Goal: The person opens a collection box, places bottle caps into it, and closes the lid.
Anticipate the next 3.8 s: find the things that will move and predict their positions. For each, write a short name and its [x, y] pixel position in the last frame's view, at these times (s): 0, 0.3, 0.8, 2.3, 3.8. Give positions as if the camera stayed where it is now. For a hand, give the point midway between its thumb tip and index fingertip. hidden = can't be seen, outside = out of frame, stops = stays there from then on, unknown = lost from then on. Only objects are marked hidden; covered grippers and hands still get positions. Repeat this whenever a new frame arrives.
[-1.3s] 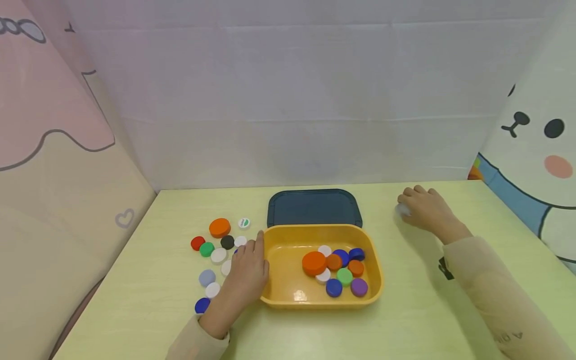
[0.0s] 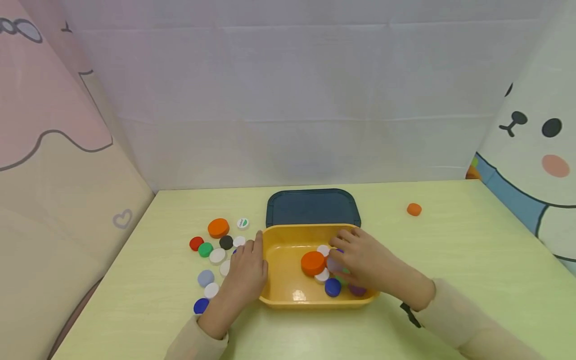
right hand: [332, 265] [330, 274] [329, 274] [401, 212] [411, 209]

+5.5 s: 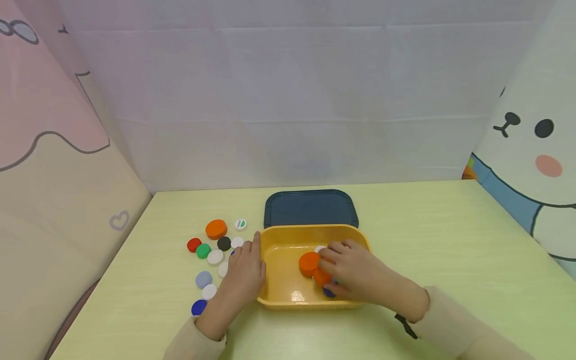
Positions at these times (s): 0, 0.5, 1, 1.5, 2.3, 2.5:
small orange bottle cap: [321, 276] [317, 289] stops
right hand: [321, 277] [315, 291] [315, 294] [315, 285] [349, 234] [354, 233]

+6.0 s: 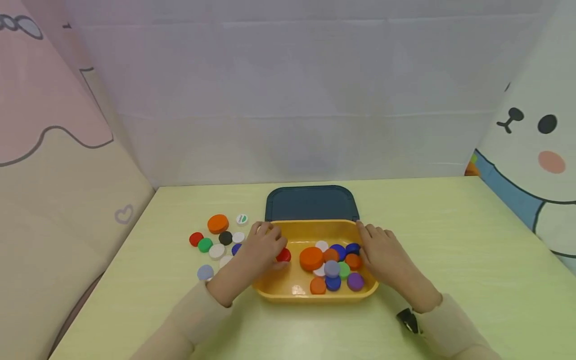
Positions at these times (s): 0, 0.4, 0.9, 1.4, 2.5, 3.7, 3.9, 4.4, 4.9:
white bottle cap: [225, 263] [225, 263] [225, 263] hidden [227, 262] [287, 247] [289, 248] stops
left hand: [283, 256] [286, 265] [285, 264] [250, 248] [227, 265] [284, 249] stops

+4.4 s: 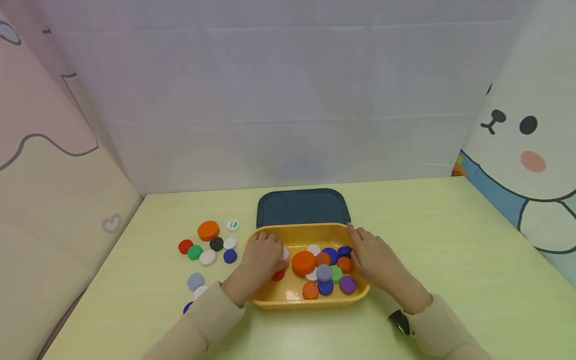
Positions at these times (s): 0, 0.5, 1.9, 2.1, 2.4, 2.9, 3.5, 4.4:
white bottle cap: [208, 257] [208, 257] [209, 256] [209, 256] [211, 253] [232, 240] [280, 268] [284, 279]
left hand: [281, 255] [280, 253] [208, 259] [206, 259] [208, 257] [230, 245] [279, 268] [282, 274]

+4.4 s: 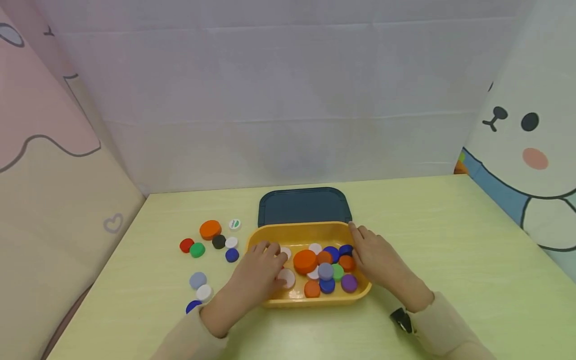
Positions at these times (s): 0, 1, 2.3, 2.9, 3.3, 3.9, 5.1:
pale lavender-blue bottle cap: [198, 280] hidden [203, 265] [255, 247] [278, 257] stops
left hand: [284, 273] [206, 263] [203, 268] [253, 251] [275, 258] [279, 261] [211, 278]

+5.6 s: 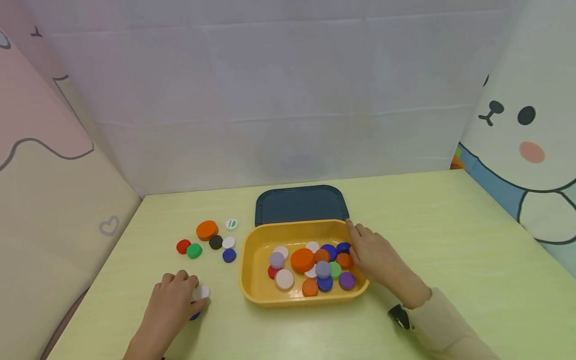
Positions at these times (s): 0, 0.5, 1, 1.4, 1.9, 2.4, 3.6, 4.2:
white bottle cap: [202, 293] [203, 285] [226, 252] [258, 259] [270, 270] [269, 275] stops
left hand: [201, 298] [203, 290] [225, 258] [257, 264] [266, 273] [262, 275] [220, 276] [195, 309]

